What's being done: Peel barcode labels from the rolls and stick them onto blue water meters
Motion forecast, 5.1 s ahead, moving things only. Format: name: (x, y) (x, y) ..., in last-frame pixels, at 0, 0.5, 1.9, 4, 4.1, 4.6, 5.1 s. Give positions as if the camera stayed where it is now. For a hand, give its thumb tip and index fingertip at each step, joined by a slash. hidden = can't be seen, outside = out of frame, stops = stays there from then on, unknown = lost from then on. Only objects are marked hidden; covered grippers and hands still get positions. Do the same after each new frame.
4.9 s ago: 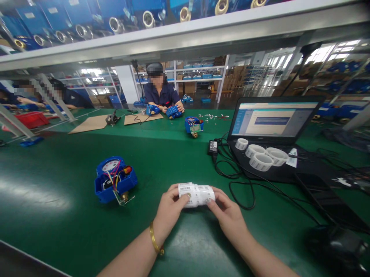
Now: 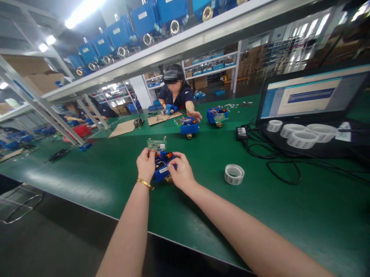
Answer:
blue water meter with circuit board: (162, 167) (163, 166) (157, 169) (101, 172) stops
blue water meter with circuit board: (189, 127) (189, 127) (189, 127) (190, 121) (191, 121) (184, 151) (169, 161)
left hand: (153, 149)/(155, 154) (153, 149)/(155, 153) (148, 171)/(151, 173) (182, 124)/(182, 127) (182, 125)/(181, 128) (175, 157)/(175, 160) unknown
right hand: (170, 166)/(169, 168) (170, 166)/(169, 167) (211, 200)/(207, 199) unknown

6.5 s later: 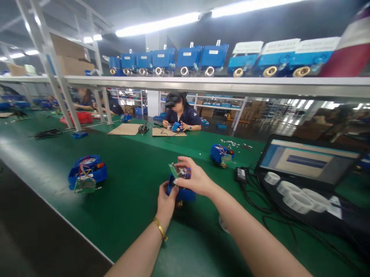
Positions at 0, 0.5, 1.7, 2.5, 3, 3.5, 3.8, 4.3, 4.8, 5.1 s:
roll of barcode labels: (223, 224) (223, 224) (228, 228) (226, 211) (226, 208) (224, 213) (228, 214) (226, 212) (229, 214) (229, 213)
blue water meter with circuit board: (182, 189) (180, 180) stops
left hand: (176, 185)/(170, 183) (174, 181)/(168, 179) (241, 225)/(238, 223) (230, 210)/(227, 207) (229, 205)/(224, 204) (230, 208)/(225, 204) (236, 218)/(233, 212) (233, 214)/(234, 212) stops
right hand: (176, 182)/(177, 160) (247, 207)/(237, 202) (248, 221)/(245, 223) (242, 219)/(245, 225) (248, 216)/(248, 222) (245, 219)/(242, 222) (249, 216)/(252, 215) (248, 218)/(243, 212) (251, 218)/(248, 216) (251, 217)/(248, 218)

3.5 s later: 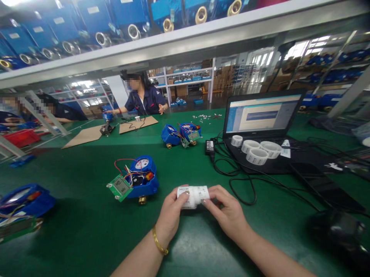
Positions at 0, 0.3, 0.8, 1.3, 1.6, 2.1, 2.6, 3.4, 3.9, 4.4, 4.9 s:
roll of barcode labels: (193, 196) (195, 196) (193, 195) (195, 196) (195, 195) (194, 192) (196, 194) (205, 199) stops
blue water meter with circuit board: (140, 178) (140, 178) (140, 178) (140, 178) (140, 178) (140, 178) (140, 178) (140, 178) (141, 181) (146, 183) (147, 182)
white barcode label: hidden hidden hidden hidden hidden hidden hidden (219, 184) (208, 192) (140, 206) (143, 197)
left hand: (190, 194)/(190, 188) (196, 202)/(196, 195) (193, 199)/(197, 195) (193, 198)/(198, 197) (194, 197)/(198, 194) (194, 201)/(197, 192) (196, 204)/(199, 198) (193, 209)/(191, 193) (129, 194)/(118, 178) (135, 181)/(139, 184) (140, 180)/(145, 182)
right hand: (205, 200)/(203, 203) (208, 195)/(212, 192) (209, 197)/(205, 192) (210, 196)/(207, 195) (210, 195)/(208, 197) (206, 195)/(208, 199) (206, 193)/(209, 196) (222, 184)/(224, 182) (214, 190)/(216, 187) (155, 197)/(156, 197) (157, 190)/(155, 191)

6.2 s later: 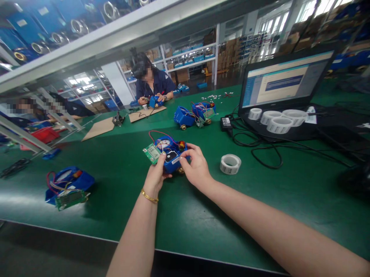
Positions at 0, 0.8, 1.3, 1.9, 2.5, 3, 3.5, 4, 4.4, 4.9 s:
blue water meter with circuit board: (171, 155) (175, 158) (131, 168) (101, 162) (102, 159) stops
blue water meter with circuit board: (184, 117) (184, 117) (184, 117) (184, 117) (184, 117) (182, 115) (165, 141) (154, 167) (155, 164) (158, 163)
white barcode label: (176, 160) (178, 161) (130, 175) (99, 166) (99, 161) (99, 161) (99, 161) hidden hidden hidden
left hand: (165, 154)/(168, 157) (165, 158)/(171, 164) (117, 173)/(125, 177) (92, 165)/(98, 168) (155, 132)/(156, 137) (180, 114)/(179, 119) (155, 144)/(158, 149) (142, 179)/(123, 169) (163, 159)/(165, 163) (162, 156)/(165, 163)
right hand: (183, 159)/(181, 158) (185, 156)/(186, 148) (184, 165)/(185, 161) (184, 165)/(182, 164) (184, 165)/(181, 163) (183, 169)/(179, 164) (184, 160)/(185, 154) (180, 182)/(176, 166) (185, 167)/(177, 171) (183, 158)/(177, 171)

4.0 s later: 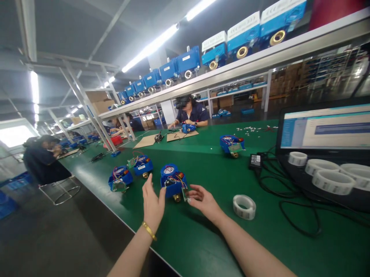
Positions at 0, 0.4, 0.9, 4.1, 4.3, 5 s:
wide roll of barcode labels: (356, 175) (356, 175) hidden (308, 182) (284, 203) (230, 232)
left hand: (162, 187)/(153, 176) (179, 177)/(181, 181) (180, 175)/(182, 181) unknown
right hand: (188, 201)/(190, 187) (195, 189)/(189, 191) (197, 182)/(189, 191) (344, 180)/(334, 182) (312, 199)/(306, 203) (237, 218)/(234, 227)

